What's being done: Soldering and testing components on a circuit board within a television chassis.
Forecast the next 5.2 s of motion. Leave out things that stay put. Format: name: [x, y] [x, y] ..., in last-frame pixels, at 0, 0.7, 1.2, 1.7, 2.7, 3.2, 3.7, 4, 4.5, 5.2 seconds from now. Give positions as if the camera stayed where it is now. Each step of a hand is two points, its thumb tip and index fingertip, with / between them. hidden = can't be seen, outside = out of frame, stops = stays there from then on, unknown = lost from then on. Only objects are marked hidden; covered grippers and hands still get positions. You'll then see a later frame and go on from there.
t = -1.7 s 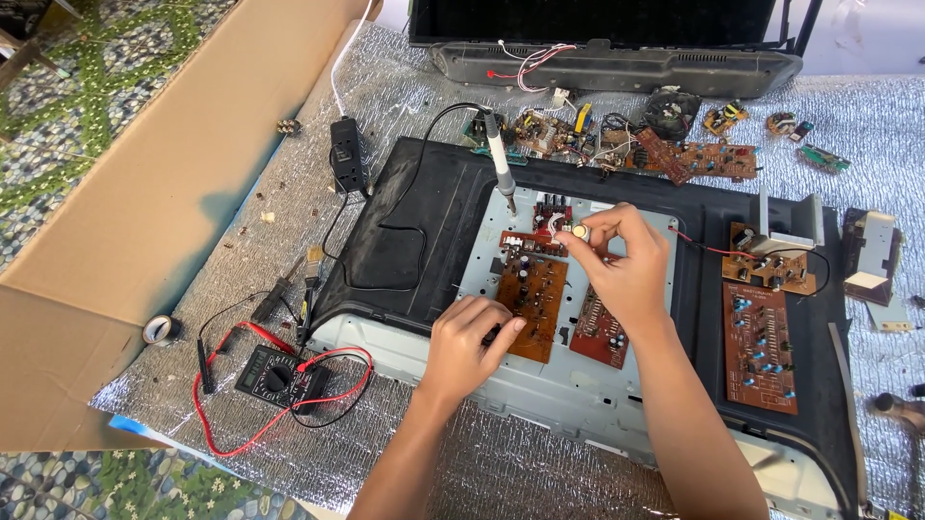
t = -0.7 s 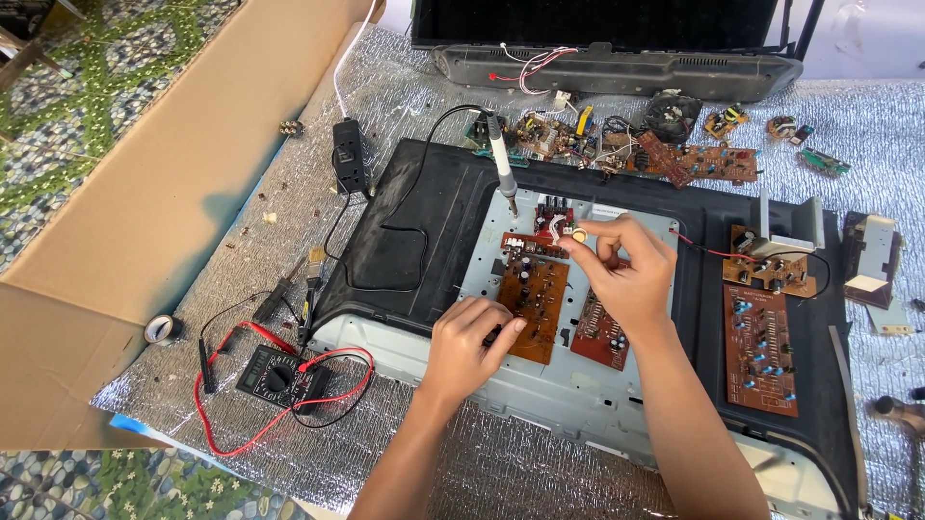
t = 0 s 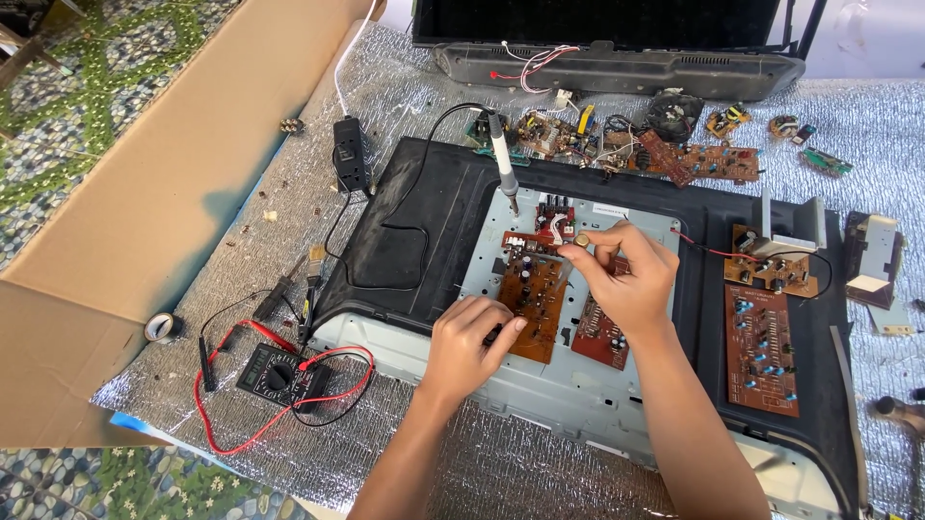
small metal screwdriver with a gold-capped handle: [577, 246] [579, 251] [578, 241] [566, 222] [571, 219] [564, 225] [577, 217] stops
right hand: [568, 239]/[585, 237] [575, 240]/[588, 235] [579, 226]/[584, 219] [584, 213]/[582, 204] [579, 226]/[582, 201] [567, 229]/[565, 208] [581, 217]/[578, 202] stops

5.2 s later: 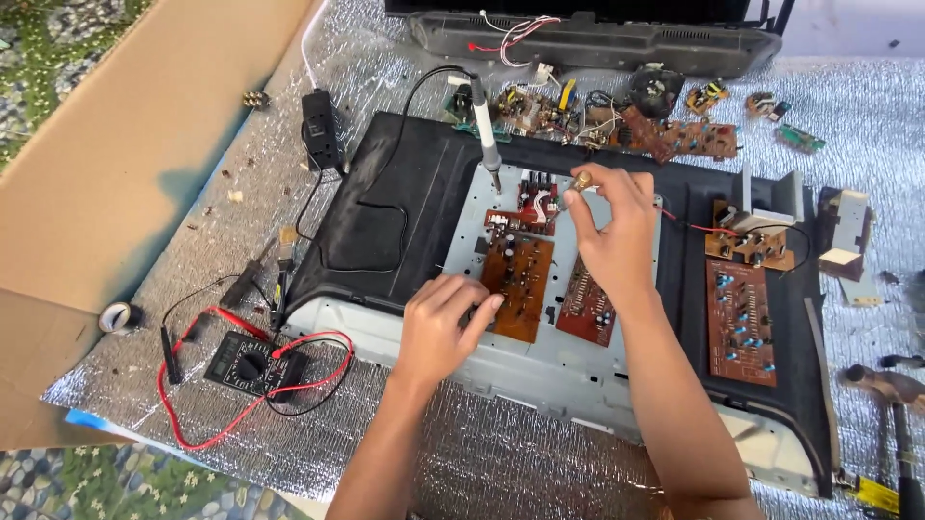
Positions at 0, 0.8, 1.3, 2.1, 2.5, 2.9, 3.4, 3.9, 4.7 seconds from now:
left hand: [500, 296]/[489, 308] [503, 299]/[490, 310] [506, 297]/[495, 311] [511, 300]/[497, 314] [498, 309]/[480, 302] [502, 332]/[490, 300] stops

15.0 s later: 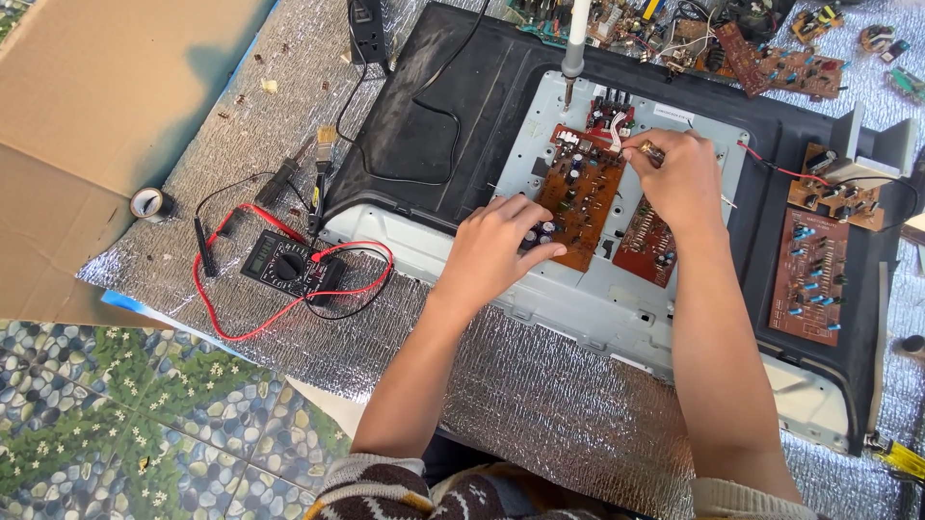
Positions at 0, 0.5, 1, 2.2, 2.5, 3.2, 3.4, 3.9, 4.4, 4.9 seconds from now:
small metal screwdriver with a gold-capped handle: [646, 149] [637, 160] [636, 159] [627, 159] stops
right hand: [632, 153]/[628, 147] [620, 158]/[618, 141] [622, 164]/[616, 149] [612, 161]/[614, 160] stops

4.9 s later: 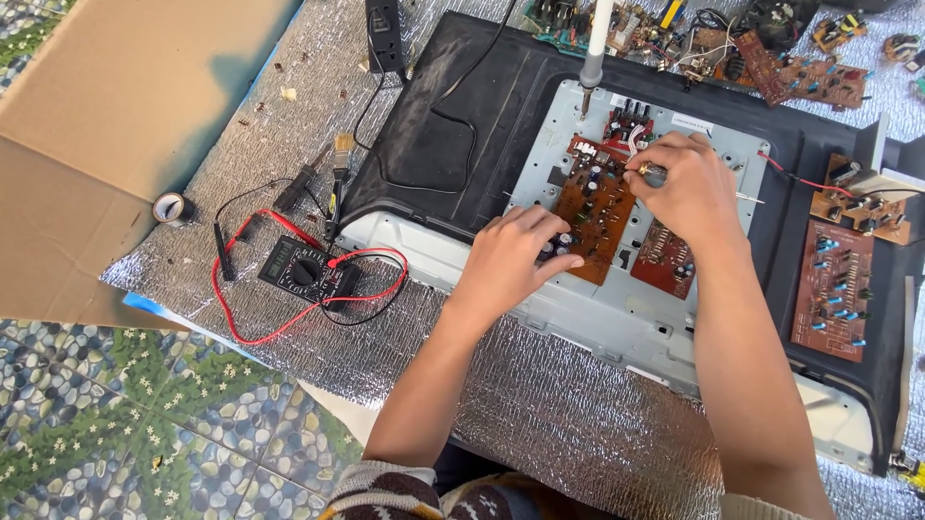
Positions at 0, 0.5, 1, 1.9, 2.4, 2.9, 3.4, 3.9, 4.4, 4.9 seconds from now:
small metal screwdriver with a gold-capped handle: [646, 170] [647, 171] [649, 173] [647, 173] [651, 178] [651, 178] [651, 175] [680, 165] [766, 144] [736, 178]
left hand: [575, 260]/[568, 232] [575, 261]/[568, 232] [575, 262]/[568, 233] [575, 263]/[568, 234] [574, 264]/[568, 235] [573, 263]/[567, 234] [572, 264]/[565, 234] [578, 267]/[569, 233] [592, 267]/[566, 228] [593, 231]/[586, 230]
right hand: [633, 177]/[635, 171] [628, 175]/[630, 171] [635, 180]/[634, 172] [630, 177]/[633, 172] [637, 179]/[633, 173] [638, 180]/[632, 172] [636, 180]/[629, 168] [676, 166]/[656, 143] [757, 121]/[735, 118] [793, 140]/[752, 171]

